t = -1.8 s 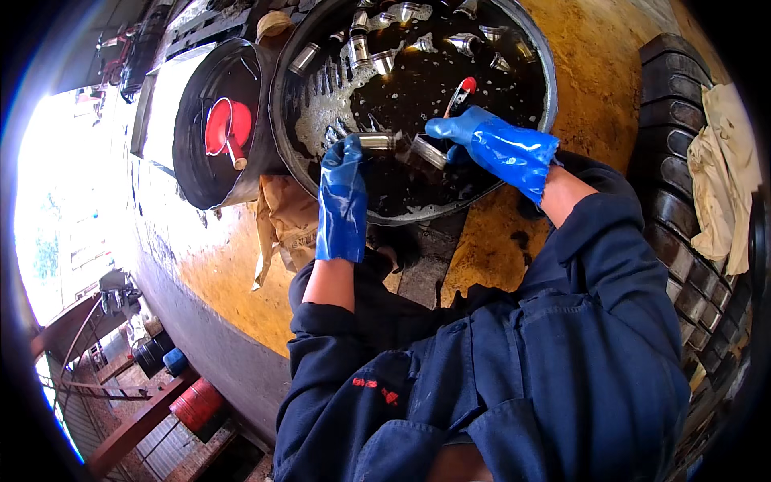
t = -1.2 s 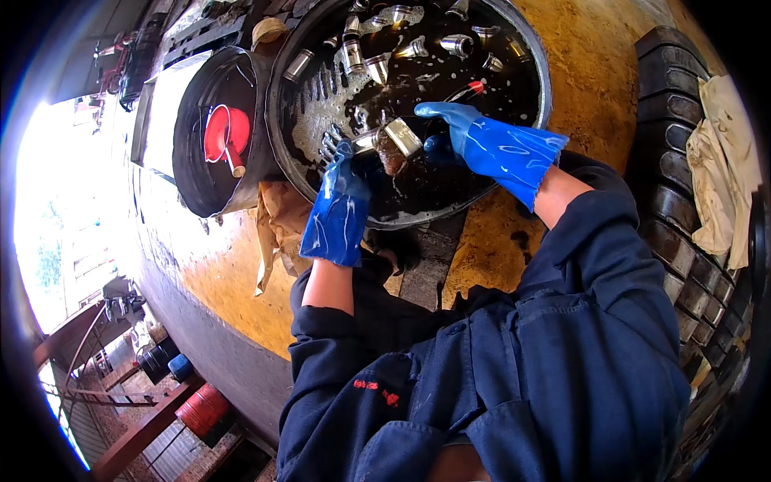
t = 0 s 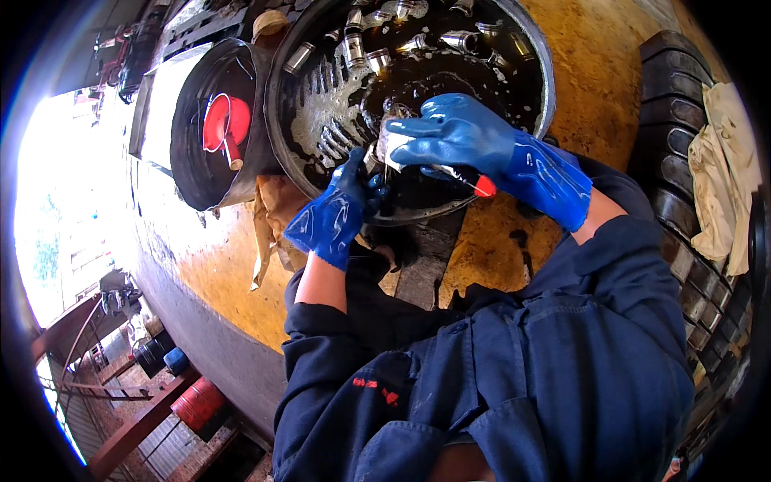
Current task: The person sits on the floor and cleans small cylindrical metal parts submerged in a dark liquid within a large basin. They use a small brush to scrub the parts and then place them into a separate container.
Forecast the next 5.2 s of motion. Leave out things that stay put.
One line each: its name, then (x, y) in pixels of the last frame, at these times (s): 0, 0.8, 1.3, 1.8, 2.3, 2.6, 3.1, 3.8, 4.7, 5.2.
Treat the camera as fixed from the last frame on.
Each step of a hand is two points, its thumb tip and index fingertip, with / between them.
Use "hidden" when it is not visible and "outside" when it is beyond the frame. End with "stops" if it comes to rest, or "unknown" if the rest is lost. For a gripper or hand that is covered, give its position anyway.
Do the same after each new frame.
red-tipped paintbrush: (428, 163) (451, 105) (447, 116) (459, 119) (457, 117) (448, 94) (445, 120) (420, 171) (447, 108) (422, 119)
shiny metal cylinder: (372, 157) (388, 141) (406, 151) (428, 142) (421, 145) (390, 144) (380, 151) (386, 178) (368, 140) (371, 137)
left hand: (358, 146)/(371, 156) (378, 143)/(379, 142) (406, 170)/(405, 160) (428, 161)/(422, 130) (442, 161)/(426, 144) (417, 155)/(413, 135) (403, 178)/(402, 150) (393, 201)/(400, 169) (373, 145)/(367, 123) (369, 146)/(377, 118)
right hand: (426, 154)/(396, 155) (432, 104)/(441, 113) (433, 113)/(445, 122) (448, 121)/(458, 134) (449, 122)/(458, 128) (431, 98)/(434, 102) (440, 126)/(444, 126) (411, 172)/(396, 162) (431, 100)/(437, 116) (405, 111)/(406, 119)

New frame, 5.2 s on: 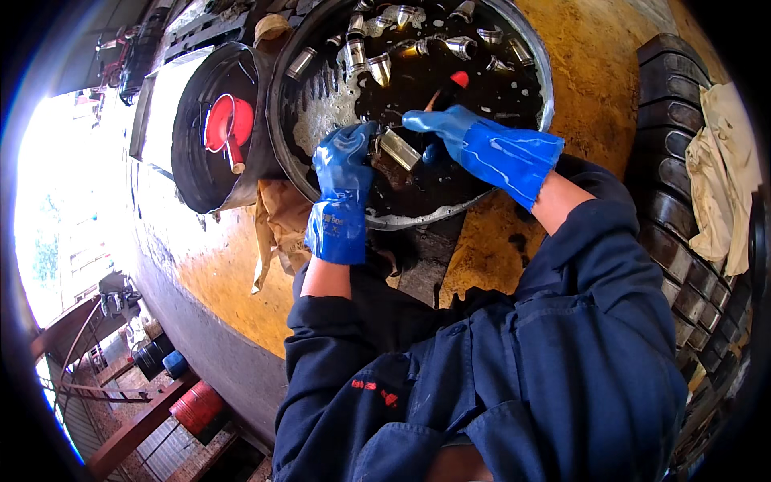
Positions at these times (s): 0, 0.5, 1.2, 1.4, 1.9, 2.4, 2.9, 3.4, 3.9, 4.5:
red-tipped paintbrush: (420, 125) (413, 145) (411, 138) (407, 141) (442, 107) (412, 122) (450, 169) (456, 151) (459, 144) (461, 144)
shiny metal cylinder: (371, 143) (374, 172) (375, 159) (378, 157) (371, 142) (369, 147) (315, 141) (297, 144) stops
left hand: (369, 152)/(377, 125) (393, 188)/(392, 165) (393, 179)/(391, 155) (403, 177)/(399, 148) (390, 155)/(378, 135) (393, 163)/(379, 142) (329, 132)/(318, 114) (293, 139)/(289, 121) (290, 131)/(288, 117) (291, 138)/(288, 122)
right hand: (404, 117)/(405, 125) (402, 154)/(383, 139) (406, 147)/(386, 135) (403, 154)/(390, 142) (421, 110)/(426, 116) (397, 130)/(399, 129) (440, 169)/(438, 158) (449, 150)/(452, 145) (452, 147)/(454, 140) (451, 146)/(456, 141)

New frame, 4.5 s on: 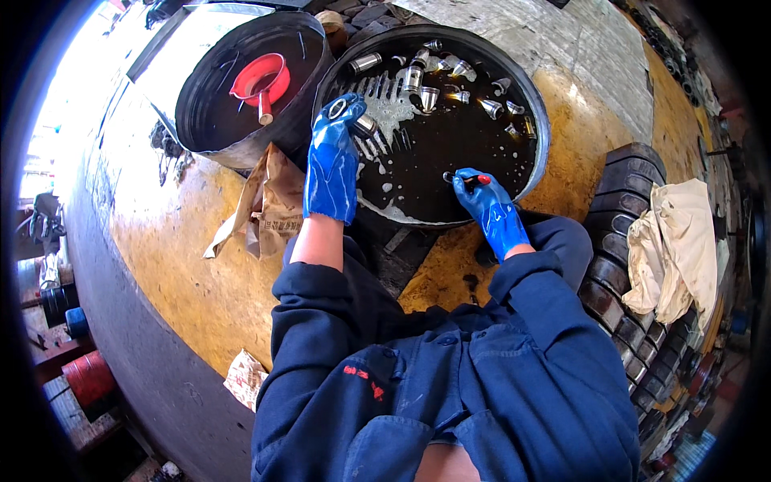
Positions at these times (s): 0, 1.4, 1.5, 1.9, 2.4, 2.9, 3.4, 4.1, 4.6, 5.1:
shiny metal cylinder: (351, 117) (352, 118) (351, 119) (358, 120) (240, 182) (245, 191) (260, 194) hidden hidden hidden
left hand: (351, 110)/(353, 97) (350, 110)/(353, 98) (351, 110)/(354, 98) (357, 117)/(363, 105) (231, 179)/(239, 172) (246, 193)/(256, 188) (244, 196)/(252, 191) (305, 194)/(284, 180) (301, 186)/(299, 185) (344, 194)/(331, 190)

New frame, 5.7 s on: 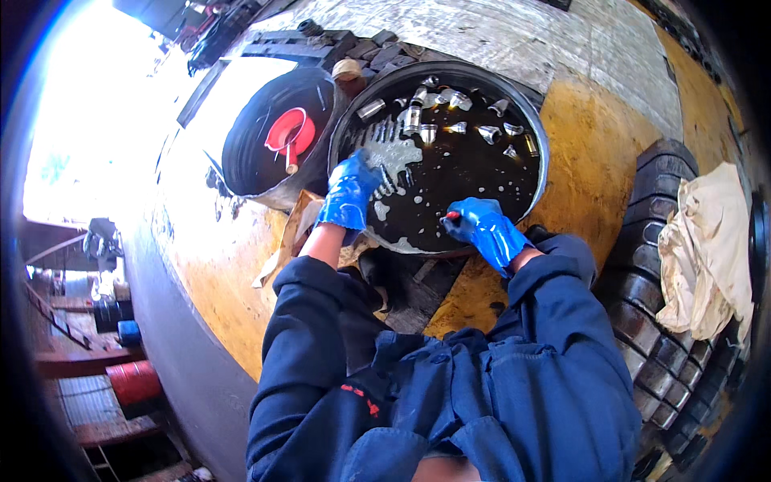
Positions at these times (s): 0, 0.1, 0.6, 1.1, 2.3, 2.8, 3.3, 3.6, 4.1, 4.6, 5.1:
red-tipped paintbrush: (452, 219) (451, 222) (431, 228) (446, 207) (460, 180) (450, 196) (454, 198) (452, 199) (450, 185) (448, 195) (453, 182)
shiny metal cylinder: (428, 134) (428, 134) (430, 134) (431, 150) (419, 208) (413, 212) (423, 213) (416, 223) (413, 207) (412, 213) (418, 213)
left hand: (381, 170)/(368, 155) (408, 163)/(398, 143) (425, 145)/(421, 134) (432, 163)/(429, 155) (420, 221)/(422, 211) (415, 227)/(412, 217) (419, 224)/(415, 222) (415, 219)/(407, 228) (418, 221)/(416, 209) (419, 226)/(416, 219) (418, 213)/(413, 215)
right hand: (449, 222)/(455, 218) (446, 225)/(453, 222) (435, 234)/(441, 233) (449, 215)/(453, 216) (452, 179)/(459, 190) (440, 193)/(443, 203) (441, 196)/(449, 205) (440, 199)/(451, 208) (442, 179)/(446, 192) (439, 192)/(447, 202) (445, 178)/(446, 191)

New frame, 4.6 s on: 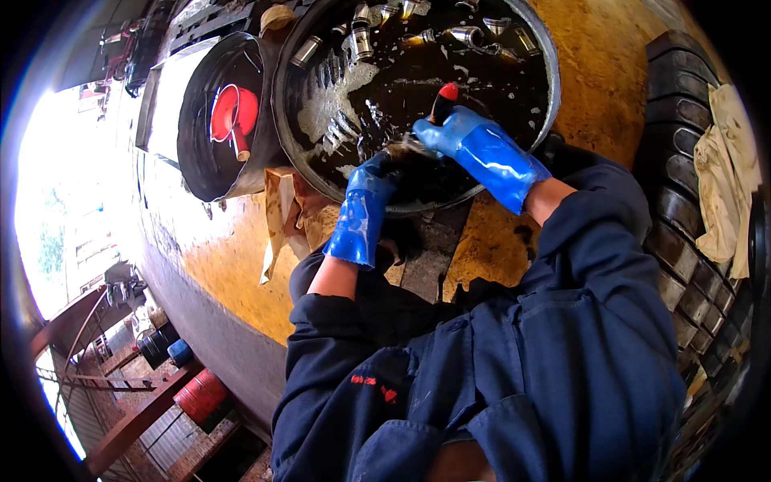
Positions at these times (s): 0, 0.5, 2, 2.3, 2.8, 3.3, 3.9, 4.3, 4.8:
red-tipped paintbrush: (431, 124) (432, 107) (439, 105) (445, 105) (453, 116) (417, 152) (441, 122) (450, 105) (423, 120)
shiny metal cylinder: (393, 158) (399, 155) (379, 140) (375, 136) (367, 126) (375, 151) (377, 136) (363, 130) (362, 135)
left hand: (406, 169)/(401, 159) (400, 155)/(396, 156) (365, 145)/(373, 139) (356, 139)/(363, 135) (344, 138)/(356, 134) (354, 136)/(377, 145) (348, 132)/(355, 131) (332, 133)/(349, 129) (338, 134)/(355, 134)
right hand: (418, 124)/(432, 131) (419, 106)/(427, 119) (425, 105)/(438, 115) (436, 101)/(451, 114) (437, 120)/(446, 126) (412, 149)/(387, 137) (426, 114)/(432, 120) (438, 96)/(444, 108) (411, 112)/(415, 121)

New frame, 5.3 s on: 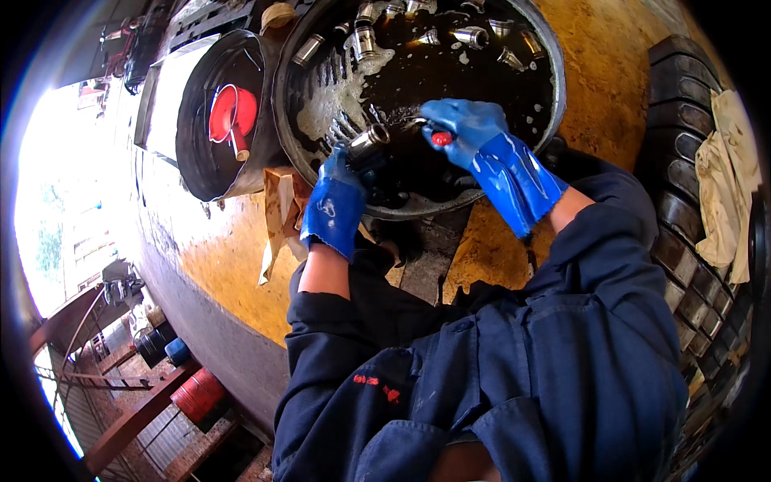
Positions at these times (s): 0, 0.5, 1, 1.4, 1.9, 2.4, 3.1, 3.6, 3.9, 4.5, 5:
red-tipped paintbrush: (430, 129) (425, 125) (455, 118) (459, 125) (463, 98) (446, 100) (439, 119) (425, 130) (445, 124) (432, 128) (415, 137)
shiny metal cylinder: (367, 141) (380, 142) (414, 153) (406, 149) (398, 144) (404, 159) (387, 160) (396, 159) (394, 148) (383, 143) (392, 150)
left hand: (347, 143)/(361, 142) (352, 136)/(366, 139) (423, 153)/(416, 134) (416, 151)/(412, 126) (424, 156)/(412, 135) (423, 181)/(418, 162) (404, 184)/(405, 157) (400, 177)/(403, 151) (387, 157)/(390, 132) (384, 147)/(387, 124) (407, 170)/(404, 148)
right hand: (435, 129)/(425, 114) (415, 132)/(416, 125) (441, 117)/(454, 129) (453, 127)/(463, 144) (446, 99)/(453, 102) (425, 102)/(433, 110) (435, 125)/(426, 120) (409, 143)/(422, 143) (423, 115)/(440, 132) (425, 111)/(425, 118) (416, 142)/(410, 139)

